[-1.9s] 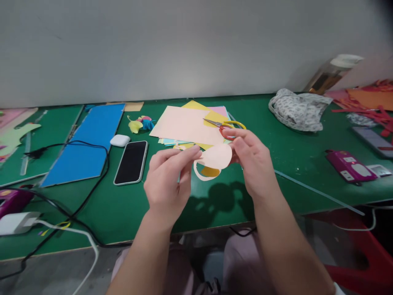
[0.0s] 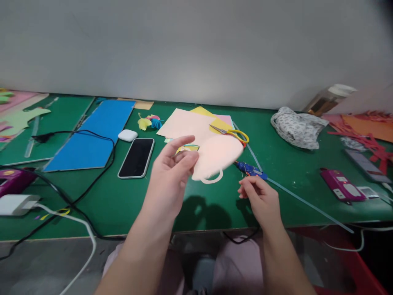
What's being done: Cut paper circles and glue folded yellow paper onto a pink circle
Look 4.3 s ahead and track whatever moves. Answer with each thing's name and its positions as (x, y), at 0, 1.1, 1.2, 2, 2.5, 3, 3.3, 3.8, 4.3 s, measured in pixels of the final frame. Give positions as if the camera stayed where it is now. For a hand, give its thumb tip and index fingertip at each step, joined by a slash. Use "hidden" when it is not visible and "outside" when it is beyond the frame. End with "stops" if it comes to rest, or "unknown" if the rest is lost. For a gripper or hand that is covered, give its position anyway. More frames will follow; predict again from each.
pink paper circle with folded yellow paper: (218, 155) (231, 177) (230, 177) (222, 166) (220, 161) (217, 156) (212, 154) (214, 159) (219, 164)
blue hot glue gun: (252, 171) (252, 171) (252, 171) (252, 171) (252, 171) (252, 171) (254, 177) (258, 167) (269, 176)
left hand: (199, 154)/(195, 141) (207, 165)/(208, 154) (207, 165)/(209, 155) (202, 184)/(214, 185) (205, 173)/(211, 172) (201, 166)/(206, 163) (199, 159)/(201, 156) (200, 153)/(200, 154) (207, 158)/(206, 160)
right hand: (243, 181)/(239, 185) (244, 182)/(241, 183) (244, 182)/(241, 183) (243, 179)/(241, 183) (263, 173)/(260, 179) (254, 181)/(263, 198) (251, 184)/(260, 194) (257, 181)/(257, 178) (255, 185)/(256, 187)

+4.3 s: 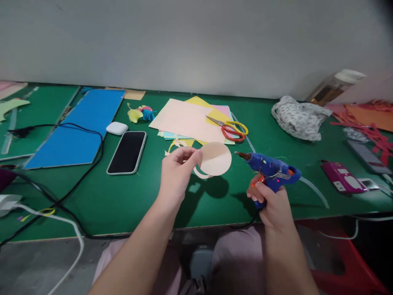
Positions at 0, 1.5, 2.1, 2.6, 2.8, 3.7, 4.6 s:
pink paper circle with folded yellow paper: (214, 159) (219, 171) stops
blue hot glue gun: (270, 172) (250, 176) (250, 175) (249, 176) (249, 176) (252, 174) (249, 175)
left hand: (201, 152)/(200, 154) (207, 161)/(208, 164) stops
right hand: (253, 180)/(254, 182) (244, 181)/(248, 187) (245, 181)/(250, 188) (244, 182)/(250, 189) (245, 182)/(250, 189) (247, 180)/(249, 183) (243, 181)/(249, 187)

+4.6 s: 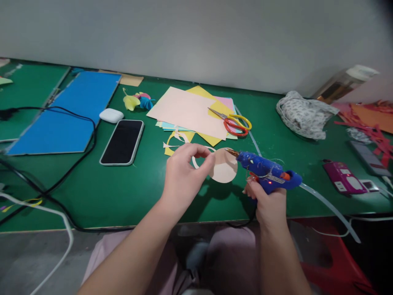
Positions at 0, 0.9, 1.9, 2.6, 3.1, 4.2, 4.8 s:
pink paper circle with folded yellow paper: (222, 166) (223, 166) (221, 164) (220, 163) (219, 161) (217, 159) (216, 158)
blue hot glue gun: (268, 172) (267, 172) (264, 172) (263, 172) (262, 172) (260, 172) (258, 172)
left hand: (209, 156)/(210, 159) (209, 156)/(210, 160) (207, 154)/(208, 158) (206, 153)/(206, 157) (205, 152)/(206, 157) (203, 150)/(203, 154) (201, 149)/(202, 153)

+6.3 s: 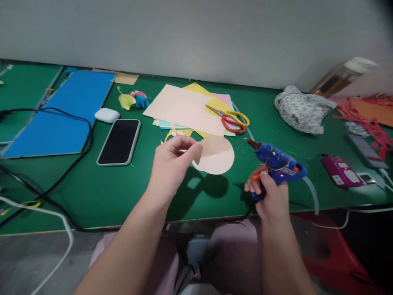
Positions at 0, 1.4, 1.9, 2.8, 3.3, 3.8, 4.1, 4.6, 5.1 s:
pink paper circle with folded yellow paper: (214, 155) (230, 159) (241, 163) (240, 163) (241, 164) (242, 165) (243, 165) (245, 167) (246, 167)
blue hot glue gun: (277, 165) (265, 149) stops
left hand: (201, 145)/(198, 149) (207, 144)/(201, 150) (221, 157)/(220, 165) (219, 160)/(220, 164) (222, 163)/(222, 167) (221, 167)/(227, 171) (221, 172)/(232, 175) (224, 177)/(238, 181) (224, 178)/(238, 181)
right hand: (258, 169)/(256, 174) (255, 165)/(257, 163) (260, 158)/(267, 163) (258, 157)/(265, 163) (257, 153)/(262, 161) (258, 153)/(265, 161) (259, 156)/(266, 161) (262, 157)/(269, 164) (263, 156)/(271, 163)

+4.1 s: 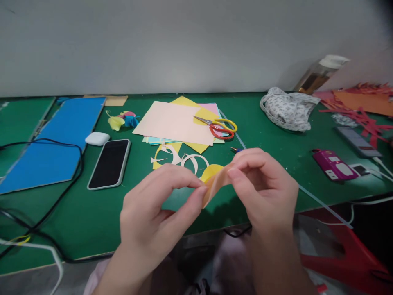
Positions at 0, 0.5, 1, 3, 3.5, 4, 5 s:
left hand: (196, 189)/(203, 193) (199, 195)/(207, 199) (198, 195)/(207, 199) unknown
right hand: (230, 169)/(234, 176) (232, 171)/(235, 178) (232, 170)/(236, 178) (232, 189)/(234, 193) (229, 180)/(232, 177) (230, 177)/(231, 180) (223, 189)/(222, 190)

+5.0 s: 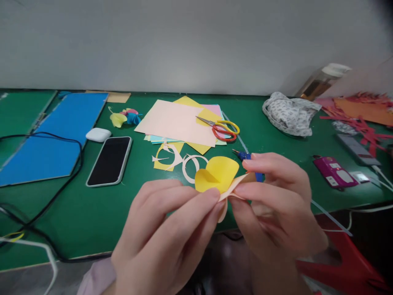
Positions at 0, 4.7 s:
pink paper circle with folded yellow paper: (222, 184) (210, 157)
left hand: (213, 201)/(217, 194) (197, 162)/(196, 157)

